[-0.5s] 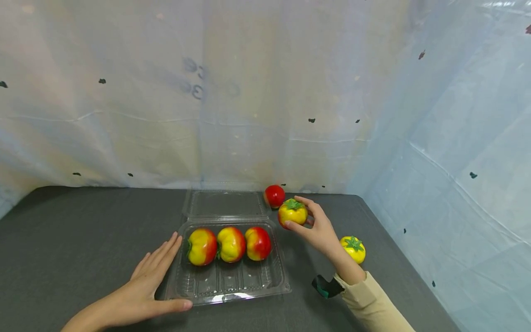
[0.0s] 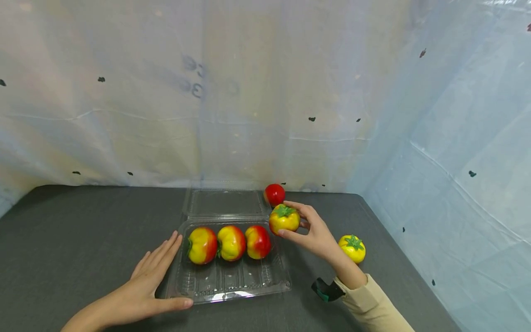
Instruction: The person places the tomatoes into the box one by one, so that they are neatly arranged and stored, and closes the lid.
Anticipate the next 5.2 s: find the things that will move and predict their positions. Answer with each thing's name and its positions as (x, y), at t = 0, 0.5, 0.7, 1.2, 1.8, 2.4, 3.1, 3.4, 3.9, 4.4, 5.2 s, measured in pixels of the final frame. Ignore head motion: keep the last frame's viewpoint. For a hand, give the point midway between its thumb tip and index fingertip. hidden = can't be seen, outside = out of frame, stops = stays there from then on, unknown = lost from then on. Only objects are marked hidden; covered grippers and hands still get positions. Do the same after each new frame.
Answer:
yellow-red tomato with green stem: (285, 219) (279, 230) (276, 236) (269, 252) (266, 266) (266, 266) (263, 270) (262, 269) (259, 270) (263, 270) (257, 271)
right hand: (279, 219) (274, 230) (271, 234) (265, 252) (257, 268) (260, 263) (251, 274) (249, 275) (248, 269) (253, 270) (248, 269)

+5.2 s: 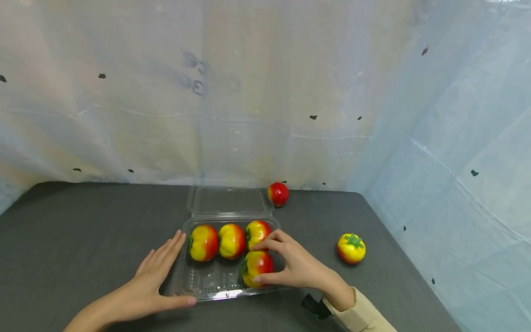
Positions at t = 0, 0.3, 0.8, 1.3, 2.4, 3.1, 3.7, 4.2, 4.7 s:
yellow-red tomato with green stem: (258, 268) (258, 268) (256, 267) (244, 269) stops
right hand: (249, 267) (250, 269) (250, 262) (235, 269) (236, 264) (278, 246) (305, 240) (324, 238) (335, 238)

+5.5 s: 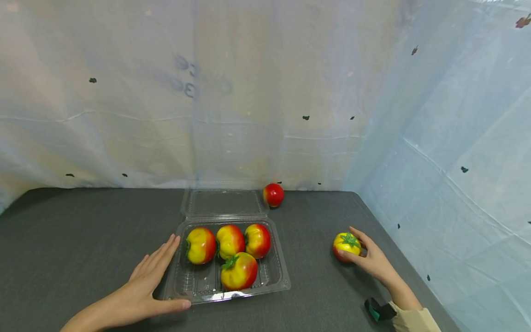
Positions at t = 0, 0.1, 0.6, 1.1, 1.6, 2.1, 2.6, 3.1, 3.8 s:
yellow-red tomato with green stem: (347, 247) (347, 247) (346, 247) (344, 246) (338, 245) (332, 241) (323, 240) (312, 237) (285, 231)
right hand: (343, 239) (344, 240) (344, 243) (340, 241) (334, 239) (327, 237) (318, 236) (307, 234) (280, 227)

